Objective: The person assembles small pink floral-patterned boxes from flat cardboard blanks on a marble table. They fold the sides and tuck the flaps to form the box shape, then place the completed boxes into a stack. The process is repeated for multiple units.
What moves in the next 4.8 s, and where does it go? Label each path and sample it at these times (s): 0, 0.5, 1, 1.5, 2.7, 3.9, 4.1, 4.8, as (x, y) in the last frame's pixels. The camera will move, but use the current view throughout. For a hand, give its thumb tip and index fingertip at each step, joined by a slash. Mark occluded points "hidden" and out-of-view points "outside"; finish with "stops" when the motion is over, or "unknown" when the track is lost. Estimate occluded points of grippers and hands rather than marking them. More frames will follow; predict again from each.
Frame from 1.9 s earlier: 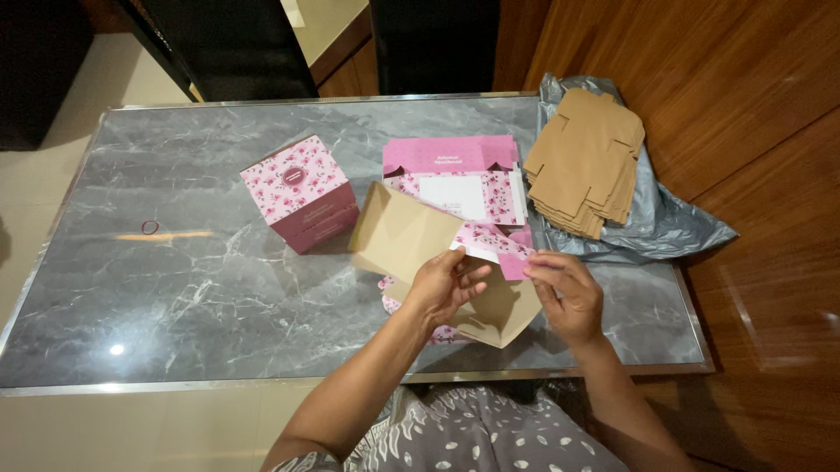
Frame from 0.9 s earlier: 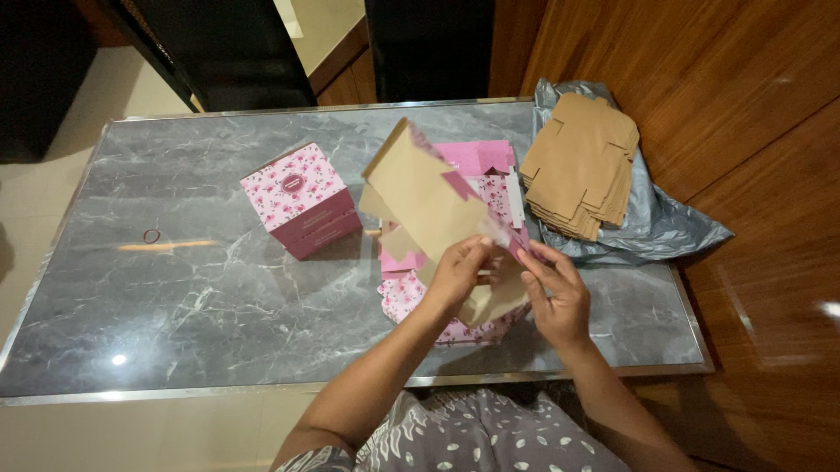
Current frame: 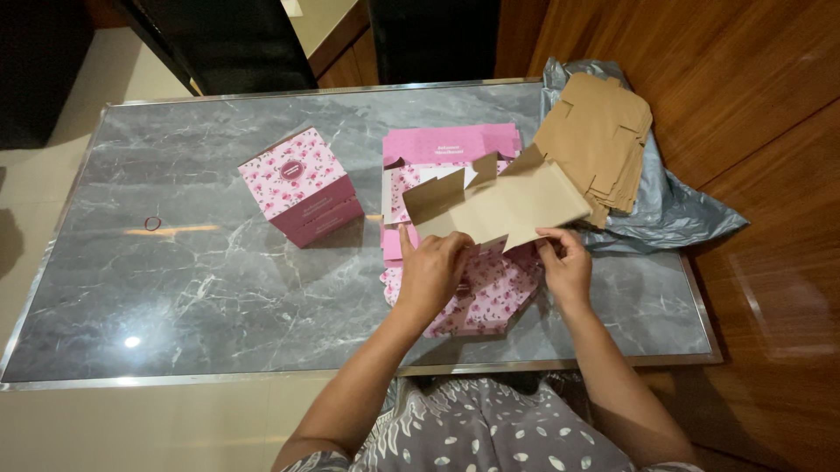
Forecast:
pink floral cardboard box: (496, 210) (505, 202) (489, 206) (501, 212) (482, 238) (505, 230) (499, 225) (471, 265)
left hand: (468, 252)/(467, 245) (466, 254)/(472, 253) (473, 266)/(470, 260) (480, 262)/(480, 224) (444, 251)/(469, 261) (474, 284)/(486, 274) (445, 308)/(454, 315) (438, 298)/(416, 217)
right hand: (539, 242)/(542, 229) (514, 245)/(519, 239) (502, 263)/(500, 254) (493, 267)/(512, 227) (519, 245)/(508, 225) (486, 243)/(489, 221) (483, 268)/(480, 246) (510, 303)/(504, 295)

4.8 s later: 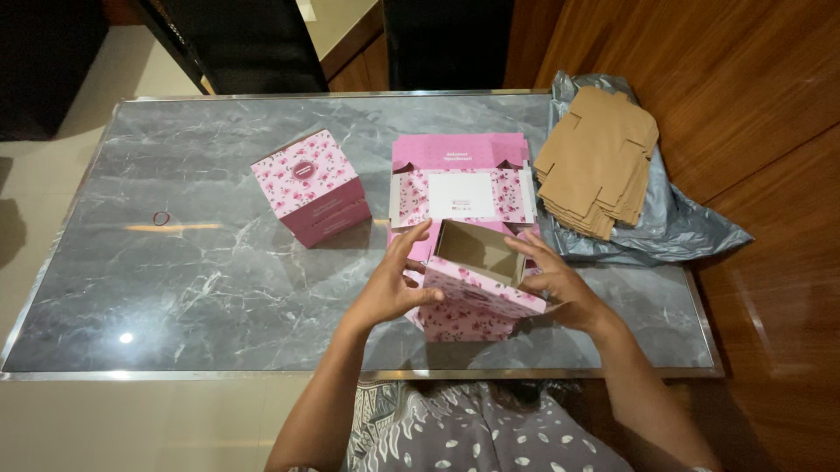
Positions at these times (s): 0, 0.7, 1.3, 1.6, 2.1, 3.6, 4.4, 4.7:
pink floral cardboard box: (479, 269) (468, 254) (469, 248) (469, 247) (490, 250) (456, 248) (461, 249) (463, 247)
left hand: (445, 302)/(425, 220) (437, 264)/(428, 248) (423, 252)/(426, 247) (422, 251)/(420, 244) (454, 286)/(431, 230) (419, 277)/(412, 218) (429, 256)/(416, 211) (434, 252)/(419, 211)
right hand: (516, 309)/(511, 300) (522, 280)/(545, 224) (503, 273)/(519, 226) (502, 270)/(516, 228) (518, 279)/(541, 235) (499, 279)/(520, 230) (501, 270)/(512, 227) (504, 267)/(513, 229)

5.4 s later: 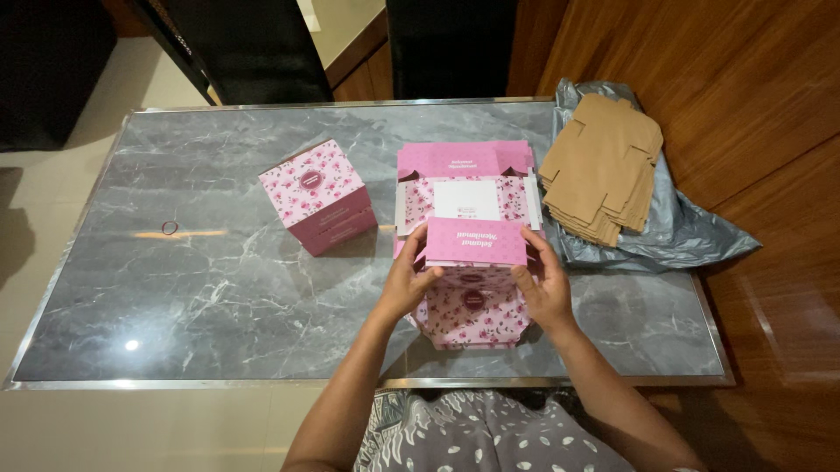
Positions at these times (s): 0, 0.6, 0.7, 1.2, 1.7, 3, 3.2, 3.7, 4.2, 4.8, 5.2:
pink floral cardboard box: (476, 256) (473, 253) (473, 252) (469, 259) (435, 254) (300, 166) stops
flat pink floral box blank: (467, 220) (467, 220) (467, 220) (467, 220) (467, 220) (467, 220) (461, 243) (489, 219) (512, 194) (481, 217) (480, 212)
left hand: (447, 271)/(429, 222) (434, 258)/(422, 256) (432, 259)/(422, 258) (424, 257)/(416, 255) (382, 237)/(381, 217) (322, 265)/(271, 242) (367, 279)/(332, 251) (381, 285)/(354, 255) (461, 316)/(464, 290) (462, 309)/(464, 300) (462, 302)/(465, 293)
right hand: (514, 268)/(524, 230) (516, 263)/(522, 229) (515, 265)/(522, 229) (508, 270)/(517, 237) (474, 275)/(487, 227) (427, 297)/(417, 259) (454, 356)/(427, 307) (561, 251)/(551, 263) (551, 277)/(543, 266) (512, 338)/(502, 322) (468, 352)/(477, 299)

